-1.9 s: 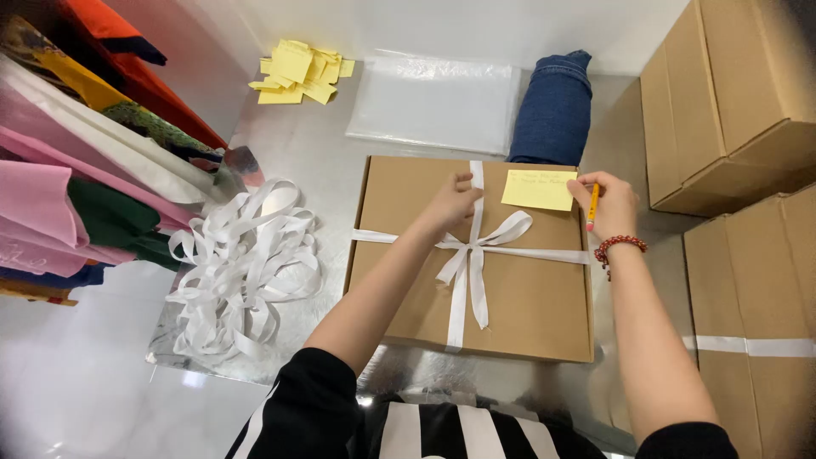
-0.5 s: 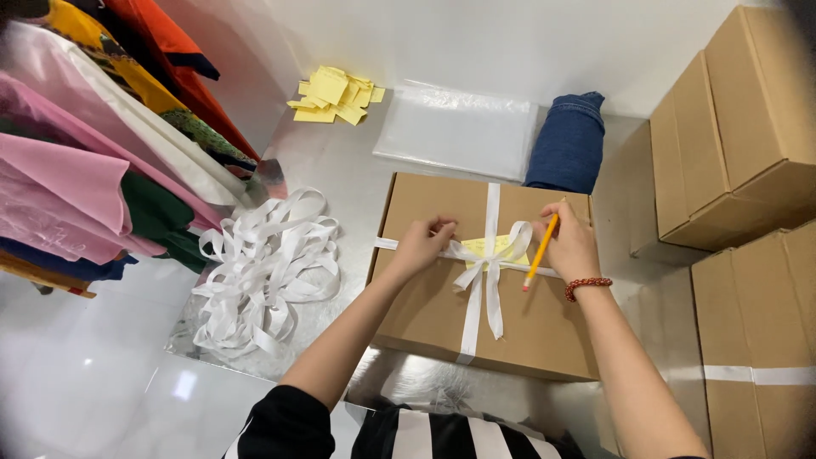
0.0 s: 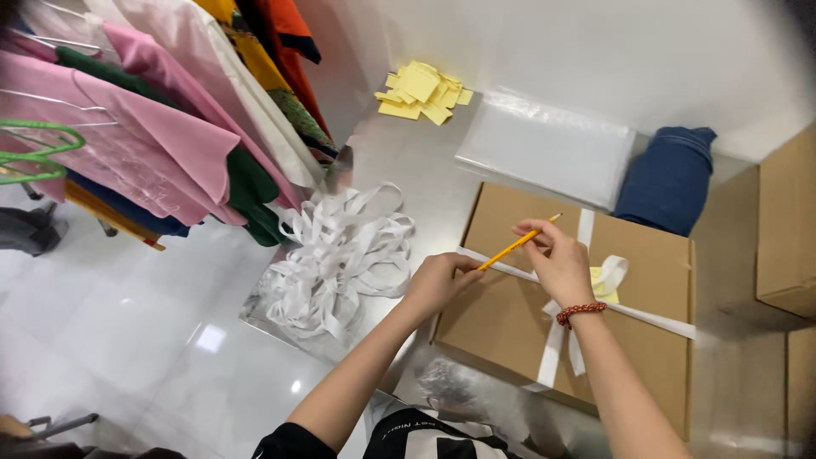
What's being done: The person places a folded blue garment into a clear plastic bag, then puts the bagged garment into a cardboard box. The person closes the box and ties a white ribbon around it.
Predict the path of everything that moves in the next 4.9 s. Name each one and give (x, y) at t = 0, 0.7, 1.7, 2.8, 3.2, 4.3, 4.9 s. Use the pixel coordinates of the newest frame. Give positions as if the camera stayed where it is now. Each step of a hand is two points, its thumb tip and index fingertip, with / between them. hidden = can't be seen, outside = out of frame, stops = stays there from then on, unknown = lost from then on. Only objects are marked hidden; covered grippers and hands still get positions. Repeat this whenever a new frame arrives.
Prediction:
cardboard box tied with white ribbon: (571, 303) (571, 303) (571, 303) (571, 303) (563, 297) (544, 259) (695, 236)
yellow handwritten note: (602, 284) (602, 284) (602, 284) (602, 284) (587, 282) (566, 237) (767, 217)
yellow pencil: (519, 242) (390, 143) (409, 111) stops
left hand: (481, 277)/(482, 270) (361, 155)/(362, 154) (375, 125)/(377, 109) (451, 278)/(449, 259) (473, 274)/(457, 266) (395, 200)/(418, 196) (448, 126)/(480, 129)
right hand: (526, 246)/(518, 229) (411, 182)/(448, 161) (402, 196)/(417, 181) (687, 346)/(720, 344) (706, 355)/(678, 354) (666, 376)/(645, 360) outside

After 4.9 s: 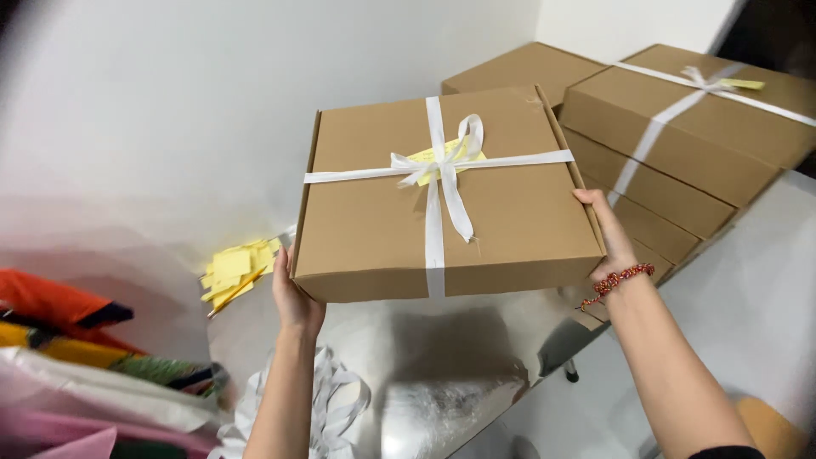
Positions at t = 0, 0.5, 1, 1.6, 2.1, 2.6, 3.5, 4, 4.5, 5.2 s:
cardboard box tied with white ribbon: (444, 191) (624, 99) (696, 84) (698, 86) (711, 89) hidden hidden hidden hidden hidden
yellow handwritten note: (445, 159) (674, 50) (757, 30) (759, 31) (743, 29) hidden hidden hidden hidden hidden
clear plastic bag: (348, 221) (348, 221) (348, 221) (348, 221) (348, 221) (348, 221) (348, 221) (348, 221) (346, 216) (361, 243)
left hand: (282, 246)/(301, 234) (490, 73)/(501, 78) (624, 67)/(579, 72) (674, 122)/(636, 87) (681, 133)/(637, 95) (501, 290)/(482, 266) (414, 373)/(391, 347) (365, 292)/(343, 286) (314, 262)/(300, 264) (325, 290)/(322, 292)
right hand: (577, 195)/(562, 202) (810, 108)/(771, 123) outside outside (778, 141)/outside (598, 275)/(636, 263) (398, 336)/(392, 317) (400, 260)/(410, 234) (406, 224)/(416, 208) (423, 237)/(426, 230)

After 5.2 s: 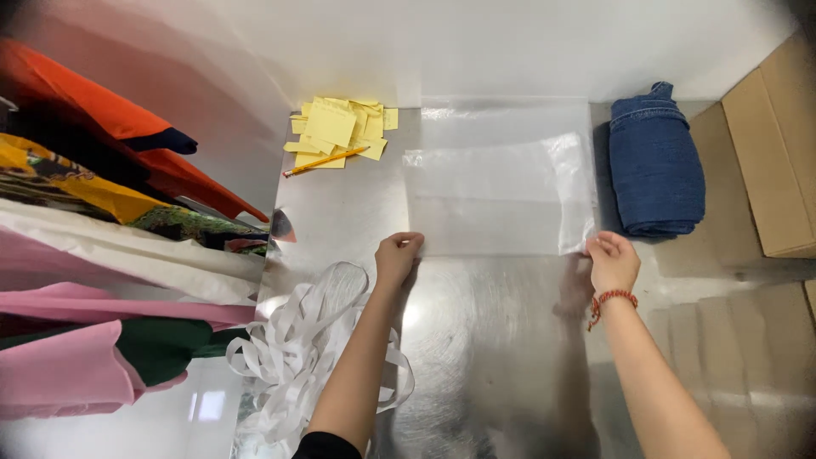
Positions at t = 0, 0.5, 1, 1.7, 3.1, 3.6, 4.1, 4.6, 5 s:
clear plastic bag: (500, 198) (505, 298) (500, 325) (502, 326) (662, 293) (582, 323) (531, 272) (507, 359) (523, 356)
left hand: (423, 239)/(419, 236) (432, 329)/(431, 327) (424, 356)/(441, 339) (414, 344)/(427, 320) outside/(724, 399) (421, 267)/(400, 243) (373, 231)/(394, 214) (431, 341)/(425, 320) (421, 302)/(430, 290)
right hand: (587, 240)/(598, 232) (604, 351)/(605, 325) (591, 372)/(603, 341) (613, 357)/(616, 351) outside/(715, 324) (749, 374)/(812, 278) (643, 215)/(677, 163) (530, 369)/(536, 334) (533, 415)/(541, 375)

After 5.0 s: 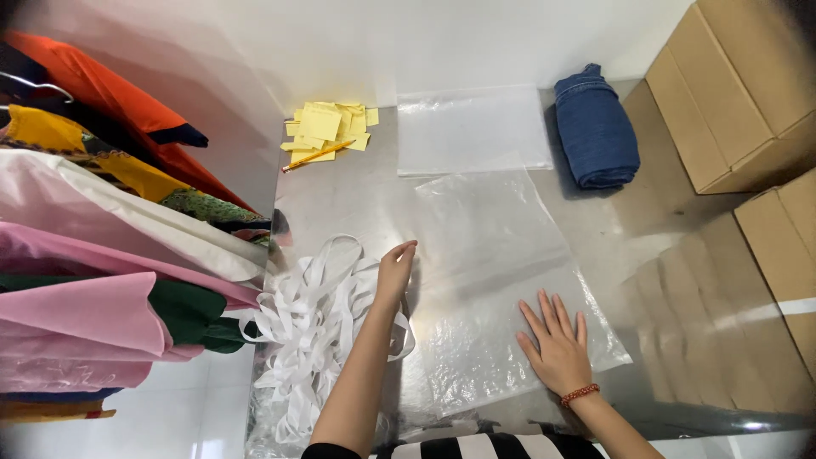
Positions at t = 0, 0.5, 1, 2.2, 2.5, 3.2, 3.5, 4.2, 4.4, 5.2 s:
clear plastic bag: (504, 287) (497, 255) (490, 257) (491, 255) (490, 257) (505, 249) (512, 252) (488, 229) (476, 219) (472, 215)
folded blue jeans: (595, 130) (595, 130) (595, 130) (595, 130) (595, 130) (595, 130) (595, 130) (595, 130) (595, 130) (602, 147)
left hand: (411, 248)/(418, 242) (412, 208)/(421, 193) (462, 321)/(466, 301) (458, 350)/(457, 351) (456, 356)/(456, 352) (493, 327)/(505, 306) (506, 332)/(521, 306) (509, 332)/(508, 292) (513, 328)/(497, 300) (512, 326)/(494, 298)
right hand: (518, 335)/(521, 302) (510, 299)/(511, 273) (514, 277)/(514, 255) (480, 369)/(474, 348) (573, 315)/(585, 285) (488, 302)/(482, 260) (469, 234)/(476, 185) (583, 297)/(572, 291) (626, 240)/(629, 225) (600, 157)/(618, 157)

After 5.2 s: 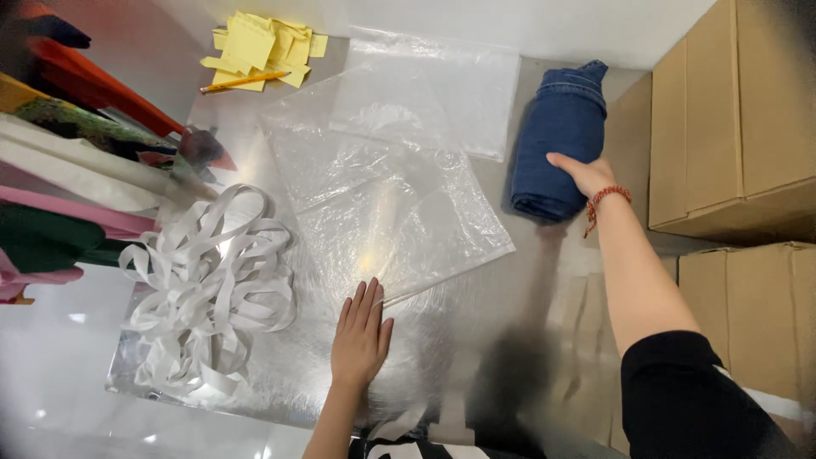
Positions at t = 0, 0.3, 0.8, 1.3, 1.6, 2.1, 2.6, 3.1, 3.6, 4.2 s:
clear plastic bag: (383, 191) (381, 192) (372, 208) (370, 260) (396, 292) (443, 291) (457, 275) (461, 262) (454, 264) (447, 278)
folded blue jeans: (558, 143) (553, 254) (507, 358) (438, 350) (433, 242) (424, 217) (423, 216) (427, 174) (431, 174) (421, 179)
left hand: (390, 320)/(382, 287) (392, 313)/(381, 282) (365, 299)/(382, 273) (355, 332)/(374, 307) (385, 382)/(412, 369) (376, 414)/(372, 396) (395, 360)/(388, 362) (389, 362)/(383, 366) (382, 366)/(377, 366) (384, 350)/(353, 313)
right hand: (548, 156)/(577, 158) (540, 273)/(577, 259) (502, 392)/(535, 353) (432, 372)/(457, 326) (430, 249)/(449, 251) (405, 237)/(420, 247) (394, 300)/(390, 259) (406, 252)/(409, 217) (460, 256)/(479, 227) (563, 375)/(558, 370)

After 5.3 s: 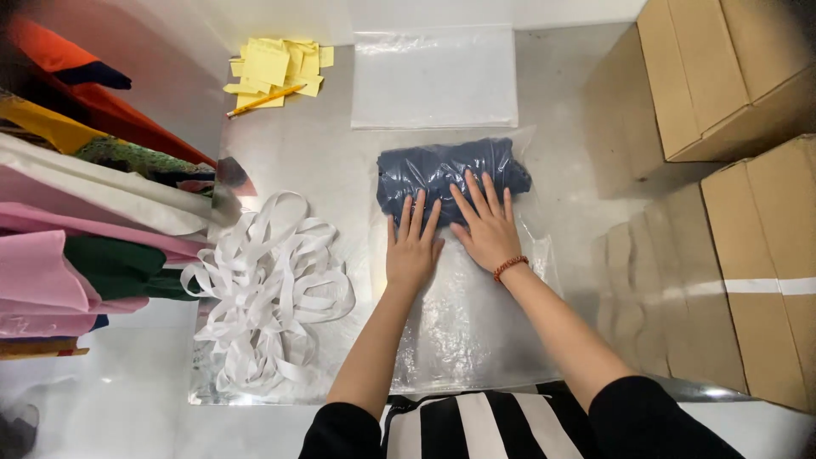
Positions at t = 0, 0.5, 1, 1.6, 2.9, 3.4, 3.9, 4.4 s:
clear plastic bag: (469, 261) (470, 254) (468, 257) (475, 263) (474, 252) (461, 130) (519, 148) (500, 257)
folded blue jeans: (453, 179) (455, 180) (455, 180) (455, 180) (455, 180) (455, 131) (517, 128) (501, 237)
left hand: (441, 240)/(439, 201) (433, 260)/(425, 231) (411, 290)/(396, 259) (422, 305)/(414, 276) (383, 250)/(381, 255) (347, 95)/(349, 102) (383, 151)/(386, 165) (409, 288)/(403, 302)
right hand: (451, 223)/(449, 186) (451, 267)/(444, 240) (502, 298)/(504, 267) (571, 342)/(579, 317) (553, 226)/(551, 231) (578, 63)/(569, 86) (651, 174)/(654, 193) (591, 287)/(585, 296)

